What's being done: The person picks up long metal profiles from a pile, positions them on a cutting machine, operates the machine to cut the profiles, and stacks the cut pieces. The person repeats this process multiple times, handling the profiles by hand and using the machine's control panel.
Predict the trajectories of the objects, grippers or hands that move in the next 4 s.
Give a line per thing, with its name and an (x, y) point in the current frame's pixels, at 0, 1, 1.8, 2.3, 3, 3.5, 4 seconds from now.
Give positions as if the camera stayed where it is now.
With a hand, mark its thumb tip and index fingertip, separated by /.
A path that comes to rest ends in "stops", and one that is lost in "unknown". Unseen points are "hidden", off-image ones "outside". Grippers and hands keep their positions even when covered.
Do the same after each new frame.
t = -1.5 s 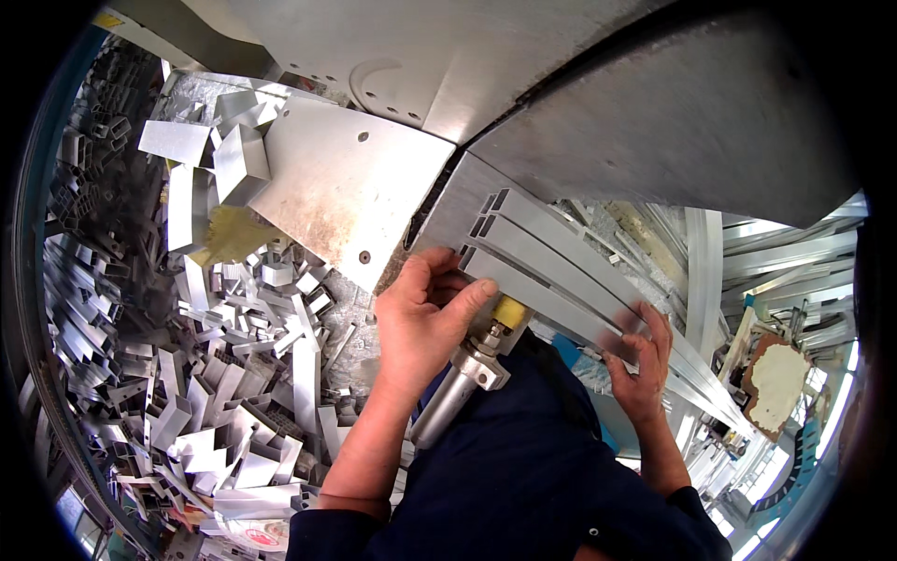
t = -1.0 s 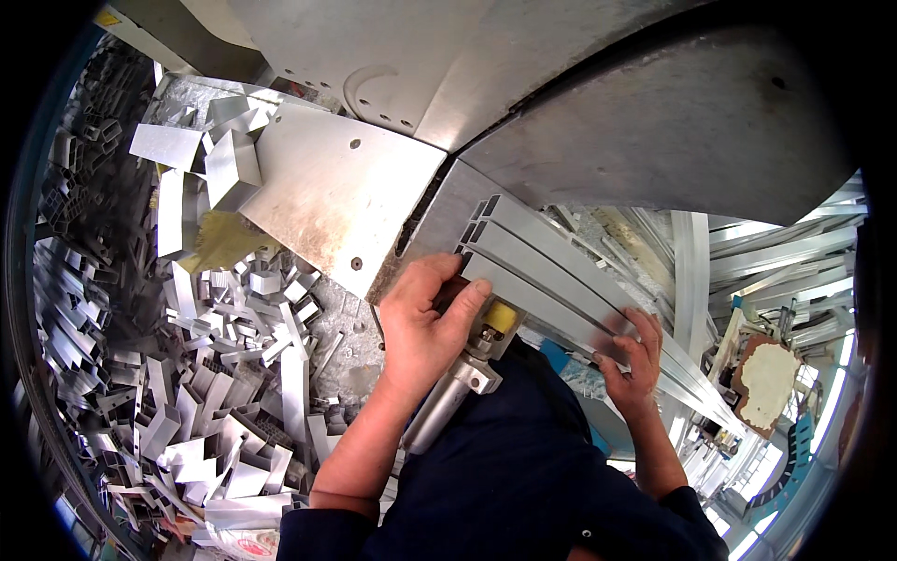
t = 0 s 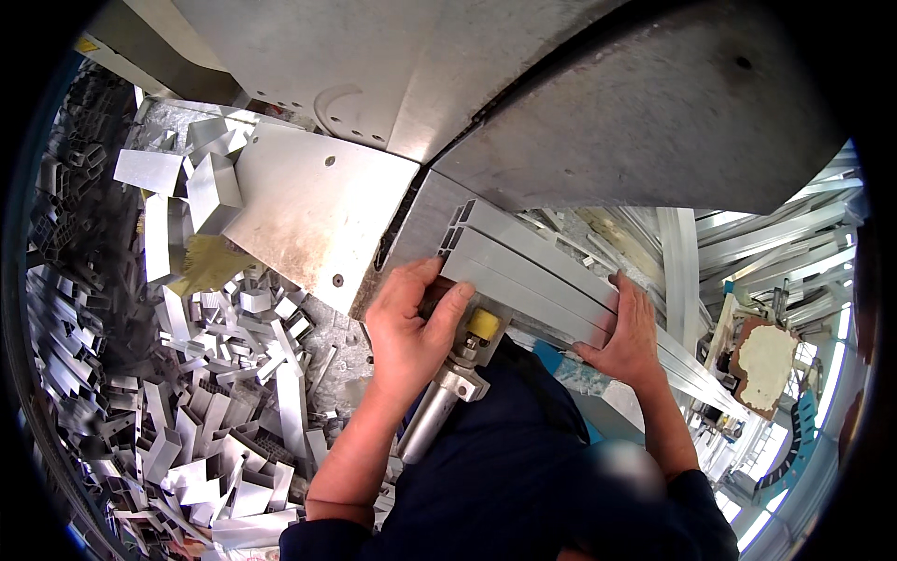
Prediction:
bundle of long aluminium profiles: (568, 295) (568, 289) (558, 280) (560, 275) (696, 379) (718, 416) (718, 442)
left hand: (465, 290)/(440, 268) (442, 277)/(413, 242) (412, 250)/(390, 222) (416, 249)/(395, 217) (602, 348)/(634, 325) (650, 340)/(677, 312) (659, 332)/(690, 303)
right hand: (586, 345)/(620, 276) (592, 337)/(616, 283) (578, 326)/(602, 268) (580, 320)/(605, 268) (600, 411)/(635, 396) (564, 453)/(570, 452) (570, 455)/(571, 456)

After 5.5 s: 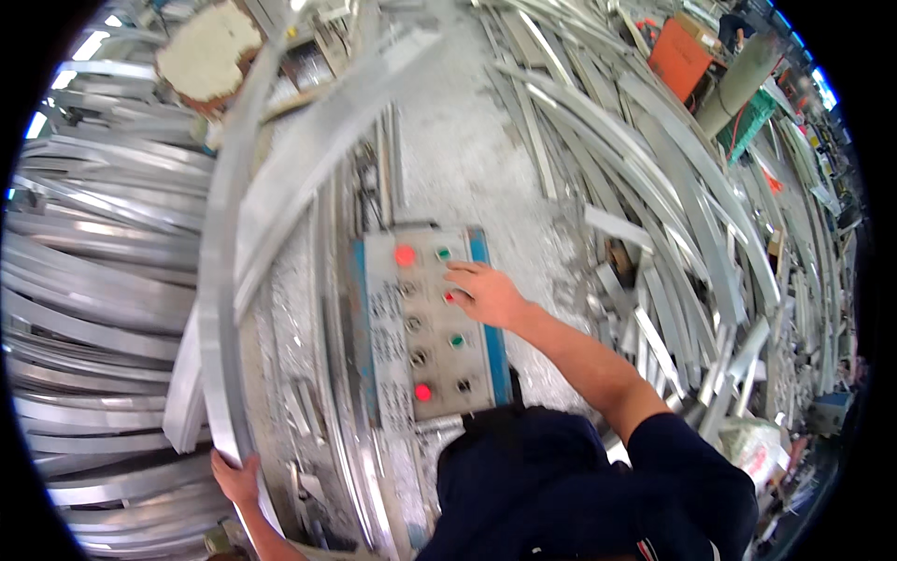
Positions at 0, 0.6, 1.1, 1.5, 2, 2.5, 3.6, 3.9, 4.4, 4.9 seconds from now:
bundle of long aluminium profiles: (216, 288) (225, 247) (220, 235) (222, 235) (221, 226) (229, 154) (240, 136) (227, 154) (217, 248) (218, 247)
left hand: (254, 461)/(213, 450) (260, 467)/(220, 459) (258, 462)/(226, 457) (259, 465)/(224, 459) (250, 416)/(204, 414) (239, 370)/(198, 374) (237, 356)/(197, 368) (229, 370)/(201, 363) (235, 369)/(195, 370) (238, 367)/(198, 368)
right hand: (459, 300)/(451, 284) (458, 295)/(454, 283) (464, 298)/(458, 286) (465, 301)/(459, 290) (464, 299)/(460, 292) (460, 299)/(458, 294) (454, 304)/(450, 299) (456, 303)/(453, 297) (471, 296)/(466, 291) (472, 293)/(469, 291)

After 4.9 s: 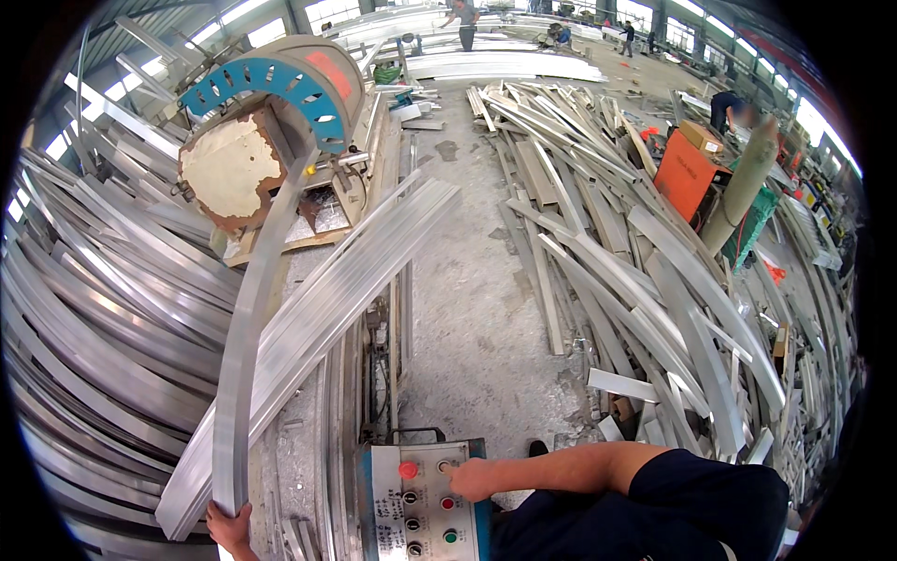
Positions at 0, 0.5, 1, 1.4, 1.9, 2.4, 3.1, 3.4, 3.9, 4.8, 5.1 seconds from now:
bundle of long aluminium profiles: (233, 400) (232, 398) (227, 456) (228, 480) (232, 420) (232, 343) (243, 286) (232, 310) (363, 374) (341, 352) (342, 335)
left hand: (248, 512)/(208, 502) (248, 512)/(209, 502) (246, 511)/(210, 504) (248, 509)/(212, 501) (245, 518)/(207, 508) (244, 528)/(205, 512) (243, 451)/(228, 440) (245, 478)/(222, 466) (348, 415)/(327, 403) (311, 392)/(315, 390) (298, 400)/(307, 400)
right hand: (471, 490)/(468, 486) (472, 492)/(469, 488) (480, 491)/(478, 488) outside (474, 554)/(453, 552) (532, 380)/(526, 374) (408, 265)/(402, 265) (357, 182)/(331, 164) (418, 203)/(379, 210) (429, 260)/(409, 261) (411, 274)/(397, 269)

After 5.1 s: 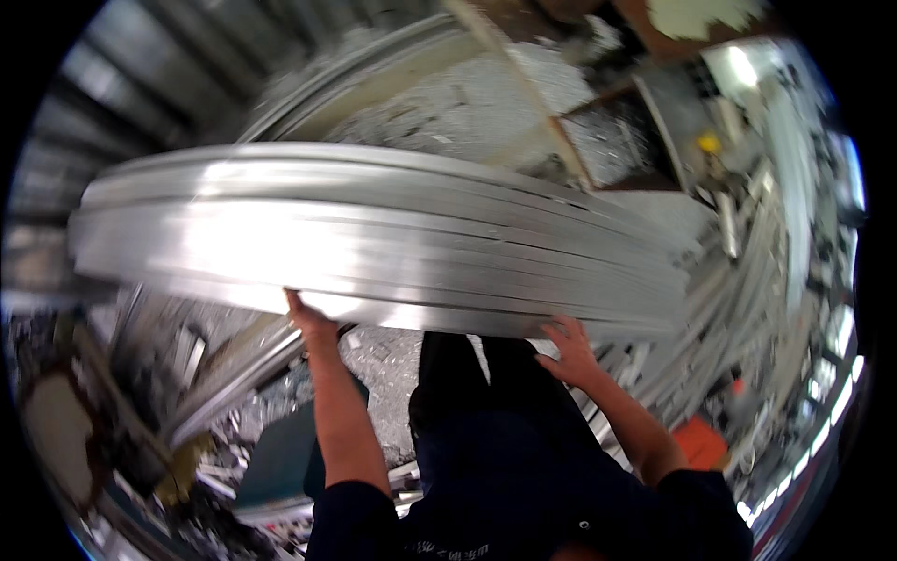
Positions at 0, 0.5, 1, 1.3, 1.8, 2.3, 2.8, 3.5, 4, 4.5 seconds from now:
bundle of long aluminium profiles: (406, 317) (425, 304) (394, 302) stops
single aluminium profile: (399, 156) (399, 156) (426, 179) (430, 195) (436, 219) (436, 220) (434, 222) (430, 227) (432, 233) (430, 241)
left hand: (286, 288)/(300, 273) (280, 288)/(295, 279) (309, 173)/(292, 165) (397, 146)/(364, 166) (396, 171)/(350, 194) (391, 215)/(358, 199) (383, 178)/(354, 202) (380, 181)/(352, 194) (386, 182)/(353, 208) (386, 190)/(354, 216)
right hand: (542, 358)/(546, 327) (548, 279)/(556, 248) (525, 213)/(518, 193) (526, 218)/(512, 204) (535, 241)/(523, 220) (525, 246)/(520, 219) (507, 226)/(528, 230) (503, 230)/(517, 227) (497, 222)/(514, 233) (507, 225)/(517, 240)

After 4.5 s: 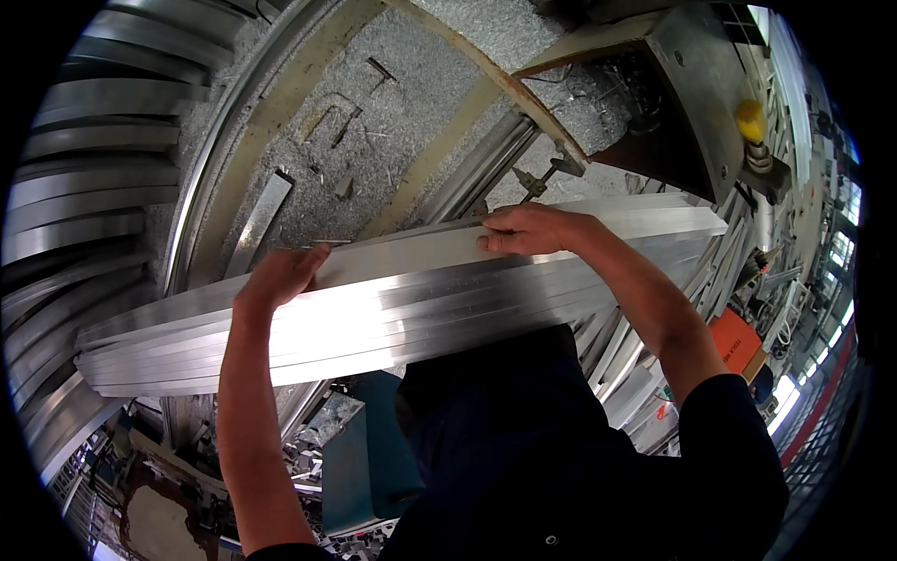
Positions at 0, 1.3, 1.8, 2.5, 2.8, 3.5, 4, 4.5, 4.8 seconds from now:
bundle of long aluminium profiles: (385, 358) (385, 358) (385, 358) (385, 358) (385, 358) (385, 358) (365, 363) (349, 360) (351, 355)
single aluminium profile: (406, 258) (368, 285) (371, 287) (377, 256) (388, 252) (394, 249) hidden hidden hidden
single aluminium profile: hidden (391, 239) (394, 240) (387, 236) (393, 237) (396, 237) (332, 257) (319, 253) (318, 251)
left hand: (332, 249)/(313, 283) (338, 302)/(305, 274) (331, 320)/(308, 269) (331, 285)/(310, 269) (321, 255)/(308, 252) (332, 249)/(322, 243) (353, 372)/(373, 337) (350, 366)/(363, 325) (378, 362)/(377, 355)
right hand: (482, 248)/(500, 243) (493, 219)/(502, 219) (496, 220)/(502, 218) (484, 209)/(499, 209) (480, 228)/(496, 206) (442, 237)/(462, 203) (348, 249)/(361, 232) (349, 251)/(369, 225) (357, 227)/(373, 221)

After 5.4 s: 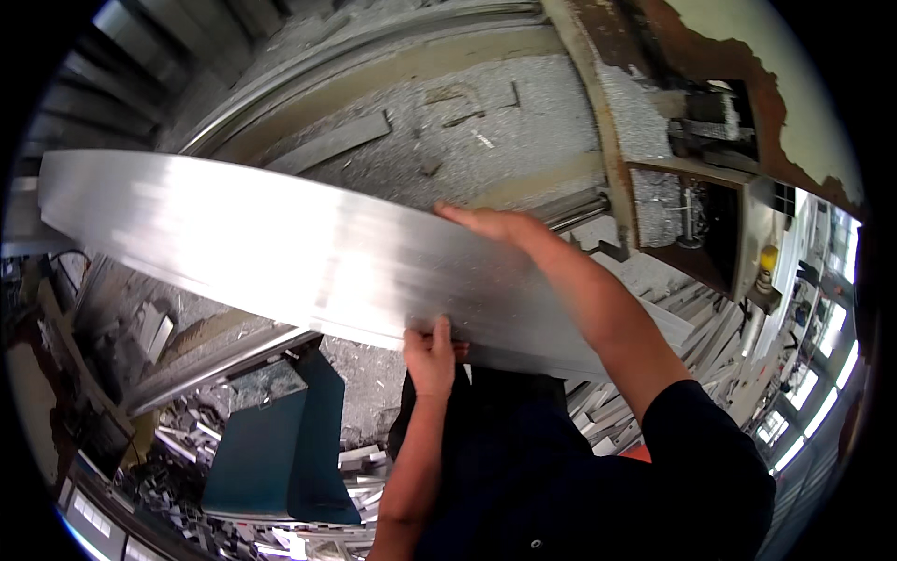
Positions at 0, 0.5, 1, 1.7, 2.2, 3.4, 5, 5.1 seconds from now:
bundle of long aluminium profiles: (378, 334) (325, 332) (416, 301) stops
bundle of long aluminium profiles: hidden hidden (855, 246) (846, 246) (846, 281) outside (118, 510) (119, 507)
left hand: (445, 316)/(441, 323) (422, 330)/(422, 335) (719, 307)/(718, 291) (766, 191)/(760, 160) (681, 219)/(679, 177) (271, 486)/(239, 397) (100, 442)/(96, 422) (97, 440)/(94, 420)
right hand: (446, 203)/(448, 220) (428, 218)/(426, 226) (580, 348)/(578, 341) (546, 418)/(542, 407) (538, 413)/(538, 402) (339, 446)/(271, 413) (202, 440)/(142, 405) (198, 437)/(139, 405)

